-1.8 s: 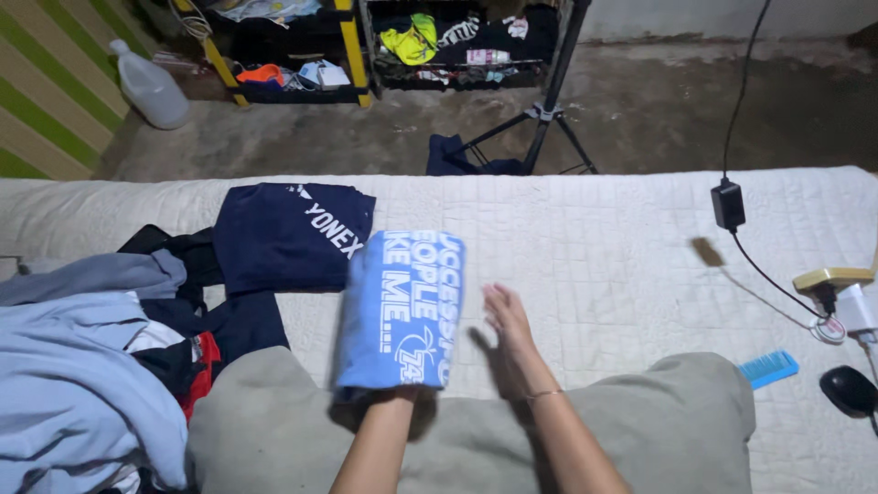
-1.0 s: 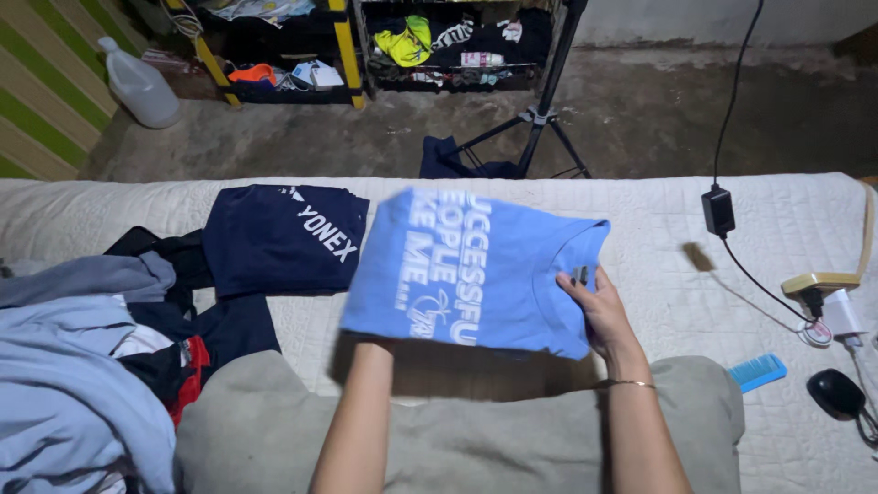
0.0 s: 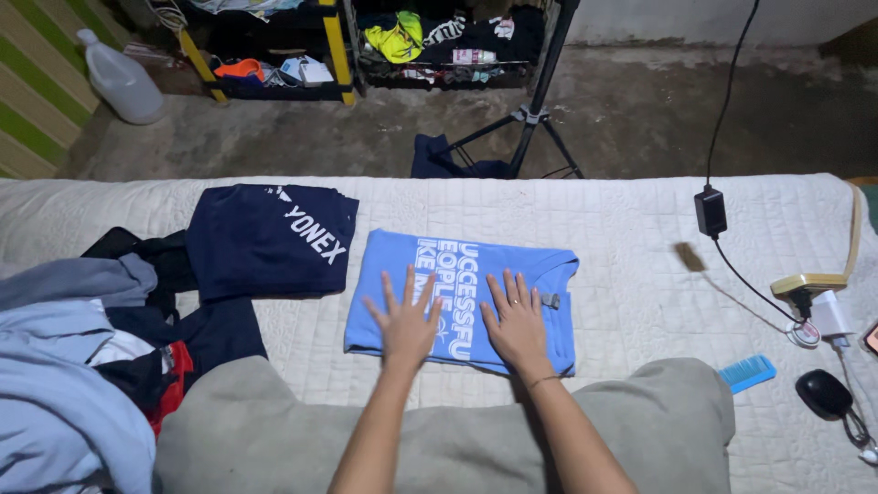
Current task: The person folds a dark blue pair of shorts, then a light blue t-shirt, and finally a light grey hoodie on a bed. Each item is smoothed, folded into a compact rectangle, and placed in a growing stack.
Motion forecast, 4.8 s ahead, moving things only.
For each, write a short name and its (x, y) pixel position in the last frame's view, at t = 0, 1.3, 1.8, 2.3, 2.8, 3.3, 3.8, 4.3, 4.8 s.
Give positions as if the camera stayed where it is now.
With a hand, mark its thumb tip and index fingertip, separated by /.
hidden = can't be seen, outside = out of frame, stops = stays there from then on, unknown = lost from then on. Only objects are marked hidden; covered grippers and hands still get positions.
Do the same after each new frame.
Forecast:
blue t-shirt with white lettering: (464, 302) (468, 297) (398, 293) (235, 213) (271, 229) (269, 240) stops
pale grey-blue garment: (62, 395) (62, 395) (62, 395) (62, 395) (62, 395) (62, 395) (62, 395) (62, 395) outside
left hand: (444, 300)/(436, 272) (380, 301)/(382, 293) (284, 281)/(292, 264) (86, 235)/(97, 222) (176, 282)/(147, 276) (270, 252)/(253, 226) (272, 277)/(252, 244) (140, 396)/(140, 376) outside
right hand: (482, 306)/(490, 275) (542, 302)/(540, 284) (482, 277)/(481, 252) (335, 213)/(340, 183) (342, 236)/(357, 214) (273, 251)/(276, 219) (296, 273)/(293, 239) (242, 354)/(225, 328) (152, 433)/(132, 413)

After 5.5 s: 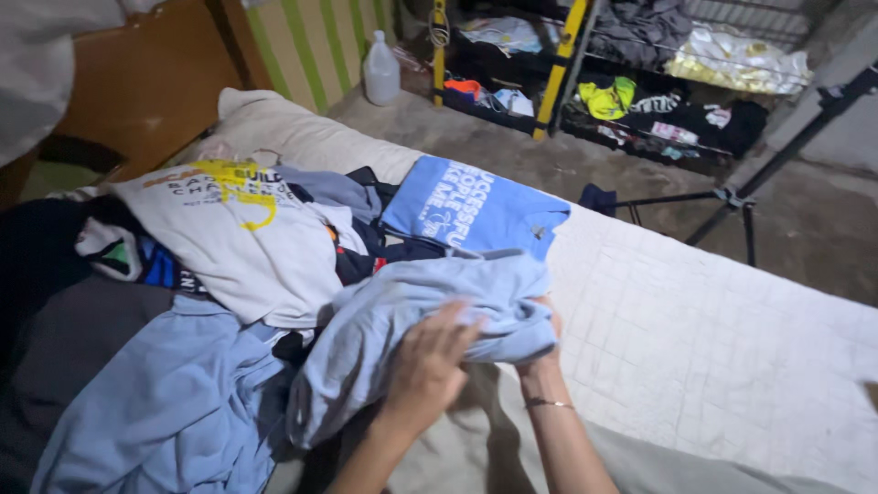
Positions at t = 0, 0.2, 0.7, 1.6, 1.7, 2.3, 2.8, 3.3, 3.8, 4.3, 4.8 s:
pale grey-blue garment: (418, 322) (464, 318) (696, 331) (694, 364) (692, 362) (725, 378) (722, 385) (703, 394) (692, 397) (686, 405) (651, 377)
left hand: (470, 370)/(478, 314) (435, 350)/(440, 290) (632, 368)/(669, 315) (598, 394)/(618, 379) (582, 384)/(595, 356) (678, 426)/(671, 393) (639, 372)/(660, 358) (625, 404)/(637, 369) (642, 382)/(649, 355) (648, 395)/(655, 365) (584, 302)/(591, 299)
right hand: (527, 304)/(523, 302) (589, 296)/(588, 290) (816, 343)/(843, 329) (665, 419)/(655, 412) (674, 417)/(663, 412) (801, 424)/(797, 402) (752, 428)/(728, 408) (724, 413)/(696, 395) (732, 411)/(710, 390) (754, 410)/(734, 392) (738, 375)/(722, 370)

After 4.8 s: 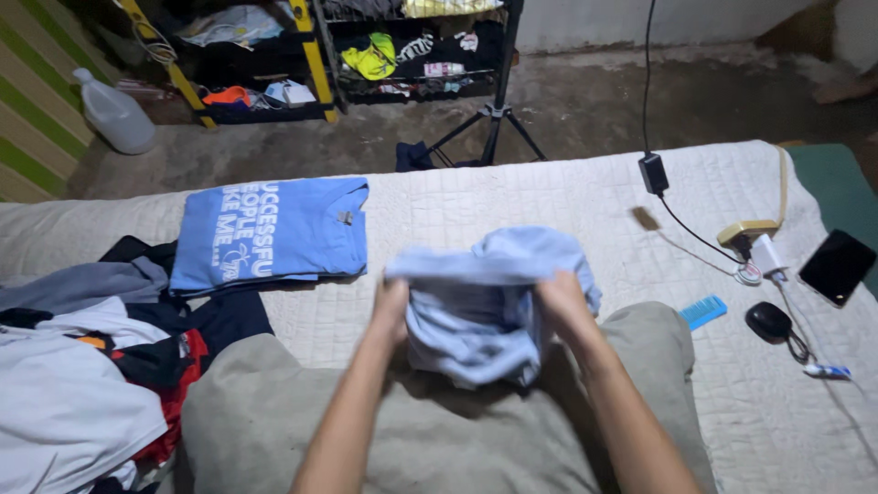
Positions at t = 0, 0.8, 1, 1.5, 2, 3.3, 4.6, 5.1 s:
pale grey-blue garment: (490, 299) (465, 304) (457, 303) (462, 307) (466, 308) (462, 312) (490, 311) (480, 306)
left hand: (405, 268)/(414, 260) (392, 317)/(402, 299) (443, 329)/(453, 309) (423, 304)/(445, 266) (439, 293)/(447, 269) (471, 334)/(474, 329) (440, 283)/(449, 264) (452, 287)/(466, 276)
right hand: (535, 266)/(526, 268) (562, 333)/(547, 313) (515, 354)/(510, 309) (502, 339)/(489, 319) (492, 322)/(486, 298) (506, 338)/(492, 303) (541, 302)/(532, 279) (506, 324)/(493, 321)

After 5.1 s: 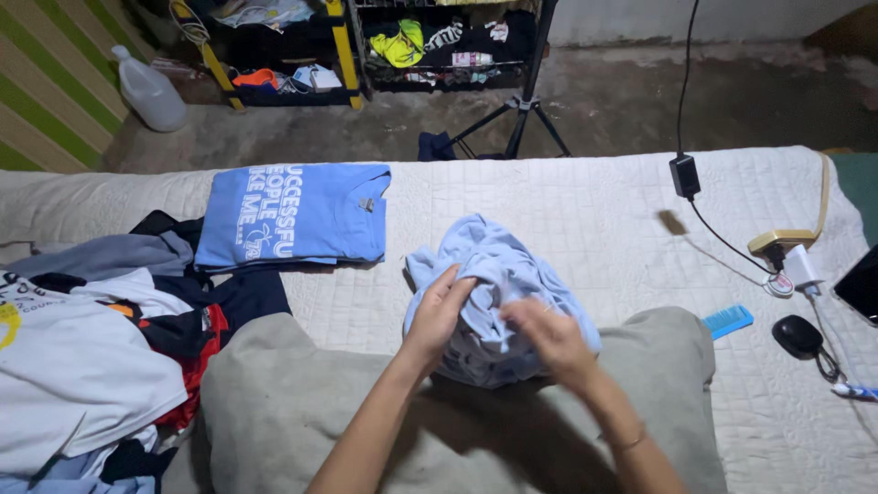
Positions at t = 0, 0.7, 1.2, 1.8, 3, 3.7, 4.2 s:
pale grey-blue garment: (497, 299) (495, 300) (499, 283) (469, 304) stops
left hand: (469, 278)/(483, 269) (449, 314)/(455, 281) (325, 247)/(326, 251) (502, 331)/(469, 318) (429, 274)/(437, 280) (423, 309)/(432, 296) (419, 311)/(413, 309)
right hand: (522, 319)/(509, 315) (517, 318)/(516, 330) (724, 264)/(705, 253) (535, 358)/(534, 362) (528, 295)/(516, 292) (470, 349)/(476, 339) (494, 311)/(497, 307)

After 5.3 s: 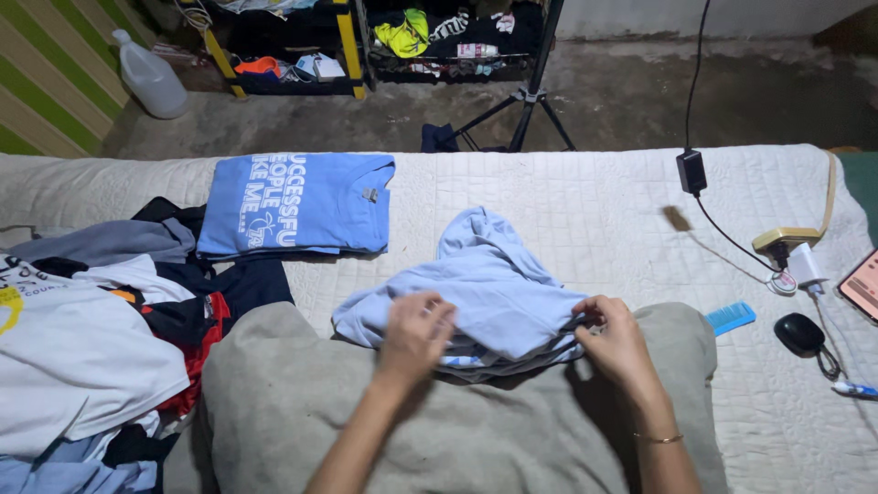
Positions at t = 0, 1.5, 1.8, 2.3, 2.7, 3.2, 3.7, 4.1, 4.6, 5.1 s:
left hand: (453, 321)/(450, 309) (436, 290)/(453, 290) (429, 302)/(440, 283) (338, 268)/(348, 246) (408, 278)/(387, 261) (452, 298)/(459, 296) (438, 277)/(433, 266) (474, 314)/(469, 304) (438, 268)/(441, 266) (464, 290)/(463, 285)
right hand: (580, 330)/(580, 312) (471, 325)/(475, 315) (497, 302)/(498, 299) (626, 259)/(631, 257) (519, 294)/(510, 275) (524, 311)/(518, 303) (524, 289)/(529, 274) (490, 320)/(494, 310) (541, 299)/(544, 301) (498, 319)/(505, 315)

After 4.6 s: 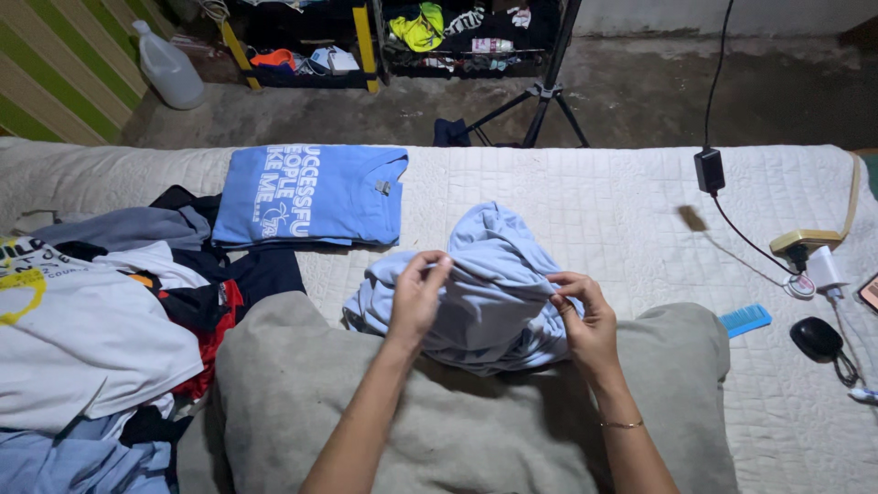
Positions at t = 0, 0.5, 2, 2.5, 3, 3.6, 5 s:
pale grey-blue garment: (480, 291) (477, 290) (485, 295) (482, 288) (507, 294) (513, 303) (489, 290)
left hand: (446, 262)/(450, 260) (473, 284)/(471, 279) (438, 309)/(418, 286) (532, 329)/(523, 298) (439, 322)/(428, 294) (427, 338)/(427, 327) (347, 270)/(347, 266)
right hand: (551, 296)/(553, 297) (507, 314)/(513, 310) (611, 287)/(617, 268) (524, 304)/(521, 289) (603, 294)/(627, 272) (622, 260)/(615, 261) (574, 366)/(570, 366)

